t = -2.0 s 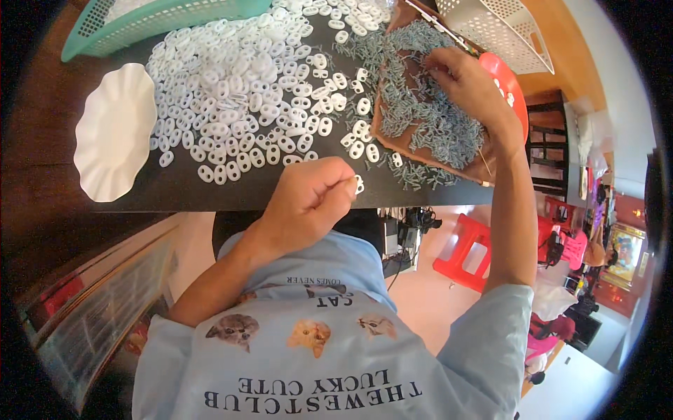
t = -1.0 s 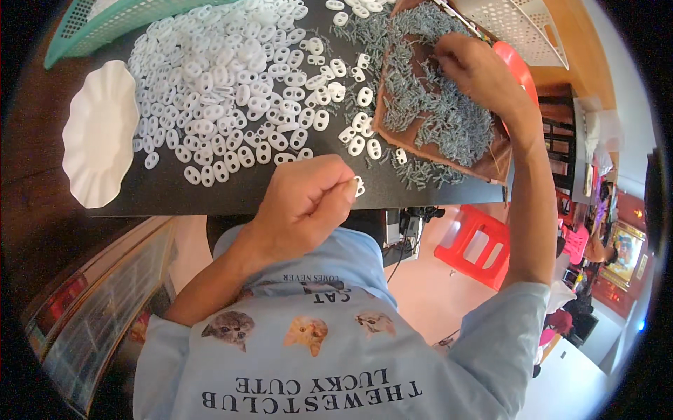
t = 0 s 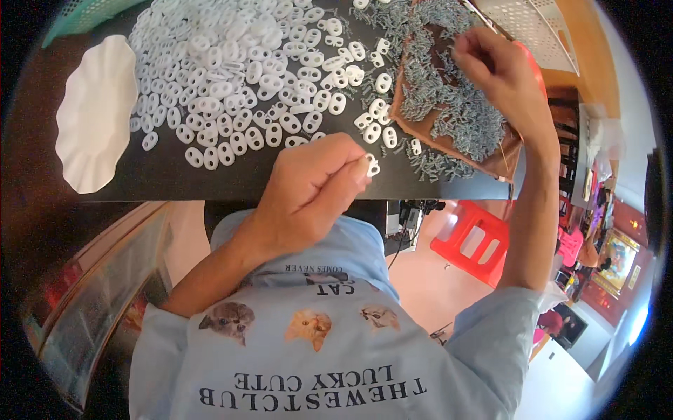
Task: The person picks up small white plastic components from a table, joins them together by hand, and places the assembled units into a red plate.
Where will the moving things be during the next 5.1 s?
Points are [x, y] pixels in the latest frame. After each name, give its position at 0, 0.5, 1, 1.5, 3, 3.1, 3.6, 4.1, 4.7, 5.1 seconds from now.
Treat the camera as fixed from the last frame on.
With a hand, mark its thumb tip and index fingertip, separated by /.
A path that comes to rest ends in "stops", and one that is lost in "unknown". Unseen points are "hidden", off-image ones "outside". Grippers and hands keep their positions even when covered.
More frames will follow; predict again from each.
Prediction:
white two-hole plastic piece: [371, 165] [367, 154] [368, 149] [377, 147] [374, 154] [369, 149] stops
left hand: [358, 163]/[357, 178] [353, 144]/[378, 139] [352, 140]/[378, 140] [360, 145]/[373, 158] [359, 154]/[368, 172] [356, 152]/[363, 170] [358, 153]/[357, 165] [357, 151]/[357, 161] stops
right hand: [461, 57]/[463, 51] [387, 134]/[393, 127] [403, 139]/[401, 129] [390, 136]/[394, 132] [395, 125]/[390, 127] [391, 91]/[384, 84] outside outside outside [337, 2]/outside

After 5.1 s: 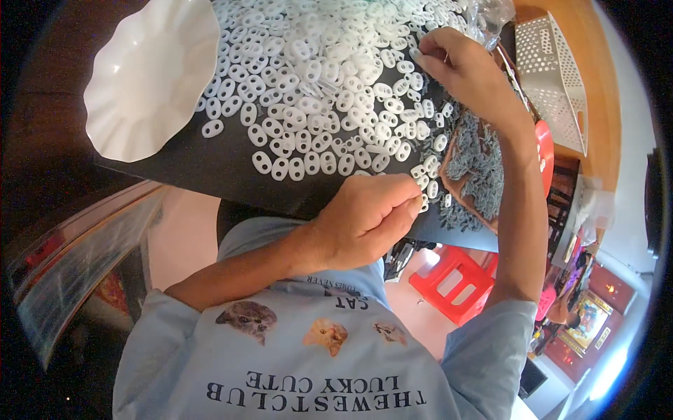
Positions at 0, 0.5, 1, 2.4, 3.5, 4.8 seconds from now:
white two-hole plastic piece: [423, 203] [422, 204] [406, 199] [418, 216] [421, 213] [422, 210]
white oval plastic shell: [415, 54] [409, 49] [415, 204] [434, 217] [429, 208] [426, 212]
left hand: [417, 202]/[413, 206] [412, 202]/[409, 207] [393, 188]/[407, 203] [412, 210]/[408, 226] [417, 203]/[413, 223] [421, 200]/[402, 219]
right hand: [423, 57]/[432, 51] [418, 52]/[425, 49] [419, 199]/[415, 205] [439, 206]/[434, 209] [406, 225]/[431, 206] [411, 215]/[427, 195]

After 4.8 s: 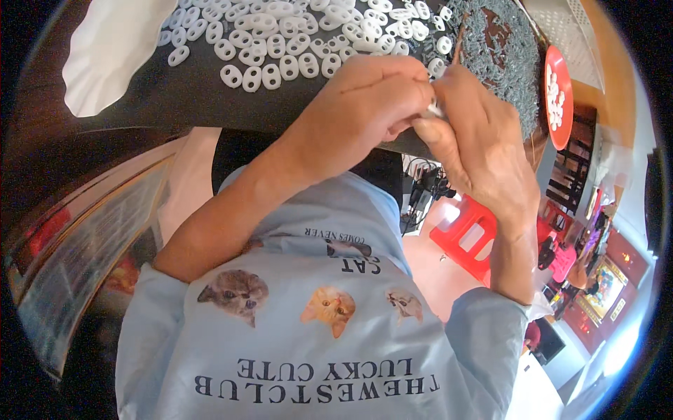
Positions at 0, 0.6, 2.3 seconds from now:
left hand: [426, 91]/[407, 120] [393, 61]/[400, 102] [390, 48]/[391, 84]
right hand: [419, 117]/[435, 95] [412, 113]/[422, 97] [406, 111]/[419, 103]

